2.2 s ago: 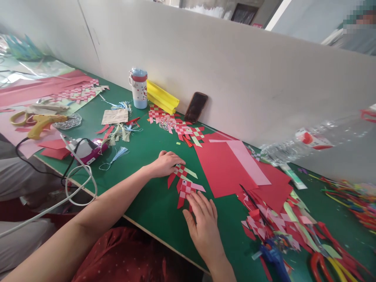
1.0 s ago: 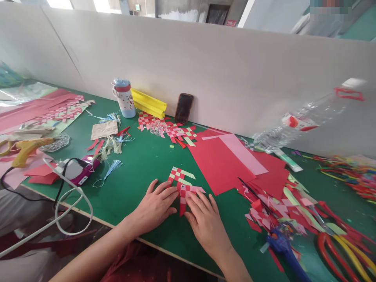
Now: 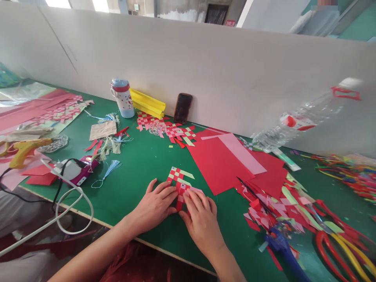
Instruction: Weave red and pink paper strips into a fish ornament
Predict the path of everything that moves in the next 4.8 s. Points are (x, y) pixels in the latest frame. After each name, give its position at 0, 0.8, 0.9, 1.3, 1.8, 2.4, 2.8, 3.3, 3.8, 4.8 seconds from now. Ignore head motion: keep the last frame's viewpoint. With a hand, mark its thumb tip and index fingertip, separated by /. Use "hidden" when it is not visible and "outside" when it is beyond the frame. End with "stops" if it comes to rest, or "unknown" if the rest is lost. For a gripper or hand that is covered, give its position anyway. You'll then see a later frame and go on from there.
red and pink woven paper fish: (183, 193) (184, 195) (188, 197) (188, 198) (188, 198) (188, 198) (188, 198) (188, 198) (188, 198) (163, 162)
red and green woven paper fish: (177, 175) (177, 175) (177, 175) (177, 175) (177, 175) (177, 175) (177, 175) (177, 175) (180, 176) (155, 149)
left hand: (176, 208)/(179, 194) (177, 197)/(182, 189) (178, 195)/(182, 188) (178, 193)/(184, 188) (149, 188)/(147, 188) (142, 204)/(135, 210) (152, 206)/(134, 218) (155, 191)/(148, 206) (183, 187)/(177, 159) (157, 149)/(153, 139)
right hand: (182, 209)/(183, 195) (191, 207)/(188, 192) (200, 208)/(197, 193) (223, 226)/(221, 212) (232, 230)/(228, 217) (231, 232)/(225, 218) (228, 231)/(223, 219) (226, 230)/(222, 218) stops

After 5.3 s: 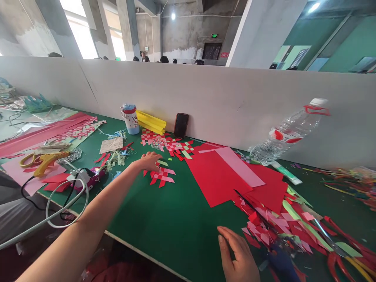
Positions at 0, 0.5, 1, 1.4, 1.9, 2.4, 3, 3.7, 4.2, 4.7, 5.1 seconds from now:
red and pink woven paper fish: (161, 175) (161, 175) (159, 173) (163, 170) (160, 165) (157, 164) (157, 163) (160, 161) (159, 158) (161, 161) (161, 161)
red and green woven paper fish: (159, 164) (155, 164) (155, 164) (156, 161) (156, 159) (154, 158) (154, 158) (156, 157) (154, 154) stops
left hand: (160, 171)/(163, 158) (151, 163)/(152, 156) (151, 169)/(152, 160) (152, 165)/(152, 157) (150, 162)/(151, 156) (159, 173)/(153, 174) (156, 170)/(154, 175) (158, 174)/(161, 164) (154, 163)/(156, 157) (176, 221)/(185, 205) (173, 227)/(182, 214)
right hand: (221, 239)/(218, 230) (181, 189)/(179, 183) (166, 173)/(167, 170) (166, 164)/(168, 163) (166, 158)/(167, 154) (163, 163)/(164, 159) (163, 164)/(163, 161) (169, 161)/(168, 156) (215, 176)/(213, 171) (246, 183)/(242, 177) (226, 173)/(222, 166)

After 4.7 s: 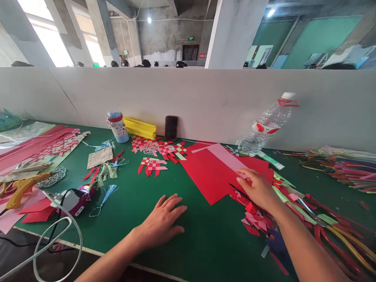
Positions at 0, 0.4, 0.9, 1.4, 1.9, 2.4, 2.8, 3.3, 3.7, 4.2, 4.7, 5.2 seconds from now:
red and pink woven paper fish: (154, 166) (154, 166) (154, 166) (154, 166) (156, 171) (157, 171) (158, 172) (160, 171) (154, 163) (158, 155) (155, 157) (155, 158)
red and green woven paper fish: (146, 162) (146, 162) (146, 162) (148, 162) (148, 162) (147, 160) (138, 159) stops
left hand: (179, 227)/(186, 209) (177, 234)/(184, 218) (166, 209)/(171, 204) (142, 162)/(139, 159) (143, 160)/(140, 157) (153, 168)/(152, 165) (156, 167)/(155, 165) (159, 168)/(160, 165) (154, 160)/(152, 159) (159, 159)/(155, 156) (160, 165)/(152, 156) (158, 163)/(152, 157)
right hand: (239, 177)/(235, 171) (220, 169)/(216, 163) (174, 181)/(172, 175) (160, 185)/(159, 176) (168, 173)/(166, 168) (169, 175)/(169, 170) (169, 173)/(170, 167) (167, 167)/(167, 165) (168, 162)/(172, 158) (159, 168)/(160, 174) (158, 170)/(160, 176) (158, 170)/(160, 177)

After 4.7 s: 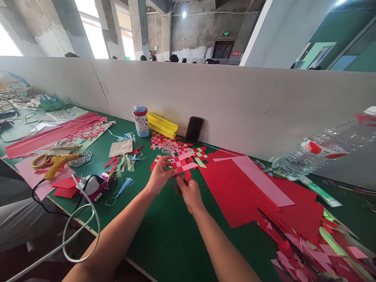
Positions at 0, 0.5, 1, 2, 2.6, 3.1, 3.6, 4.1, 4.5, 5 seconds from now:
red and pink woven paper fish: (181, 164) (181, 166) (178, 167) (174, 163) (176, 164) (178, 163) (177, 163) (167, 160) (164, 164) (165, 166)
left hand: (179, 170)/(172, 158) (178, 168)/(171, 160) (171, 161)/(167, 159) (169, 159)/(168, 163) (170, 160)/(169, 165) (179, 171)/(173, 164) (178, 169)/(173, 161) (164, 157)/(163, 162) (162, 156)/(160, 154) (178, 177)/(179, 167)
right hand: (177, 176)/(177, 182) (176, 176)/(177, 183) (174, 177)/(175, 185) (173, 178)/(175, 184) (175, 177)/(175, 181) (176, 177)/(177, 182) (176, 177)/(177, 183) (177, 177)/(177, 181) (176, 178)/(175, 182) (198, 169)/(199, 165)

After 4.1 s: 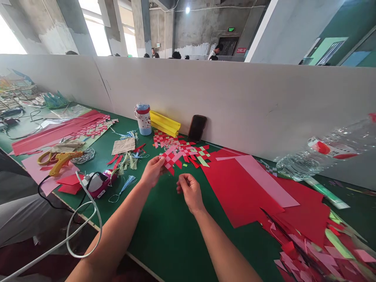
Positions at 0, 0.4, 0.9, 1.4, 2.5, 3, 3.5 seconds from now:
stacked red and pink paper sheets: (244, 188) (244, 188) (244, 188) (236, 185) hidden (238, 186) (246, 179)
left hand: (167, 155)/(165, 160) (164, 154)/(162, 152) (180, 176)/(181, 166) (191, 196)/(195, 191) (190, 197)/(197, 194) stops
right hand: (180, 175)/(179, 179) (178, 177)/(177, 180) (201, 168)/(202, 164) (262, 192)/(268, 188) unknown

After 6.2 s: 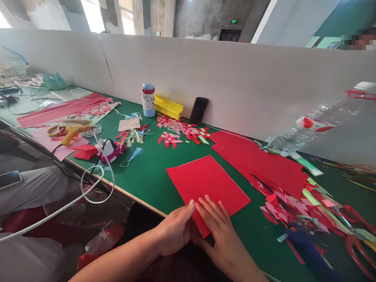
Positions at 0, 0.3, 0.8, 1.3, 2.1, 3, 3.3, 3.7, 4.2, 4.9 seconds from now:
stacked red and pink paper sheets: (207, 190) (214, 190) (213, 190) (215, 189) (215, 192) stops
left hand: (194, 199)/(210, 207) (191, 217)/(191, 219) (178, 186)/(179, 188) (181, 182)/(176, 185) (178, 181)/(176, 185) (178, 183)/(176, 186) stops
right hand: (201, 232)/(194, 204) (228, 230)/(212, 209) (231, 231)/(223, 214) (238, 218)/(234, 215) (243, 221)/(239, 221) (243, 222)/(238, 221) (244, 221)/(240, 223) (242, 219)/(238, 219) (242, 220)/(239, 220) (245, 222)/(241, 223)

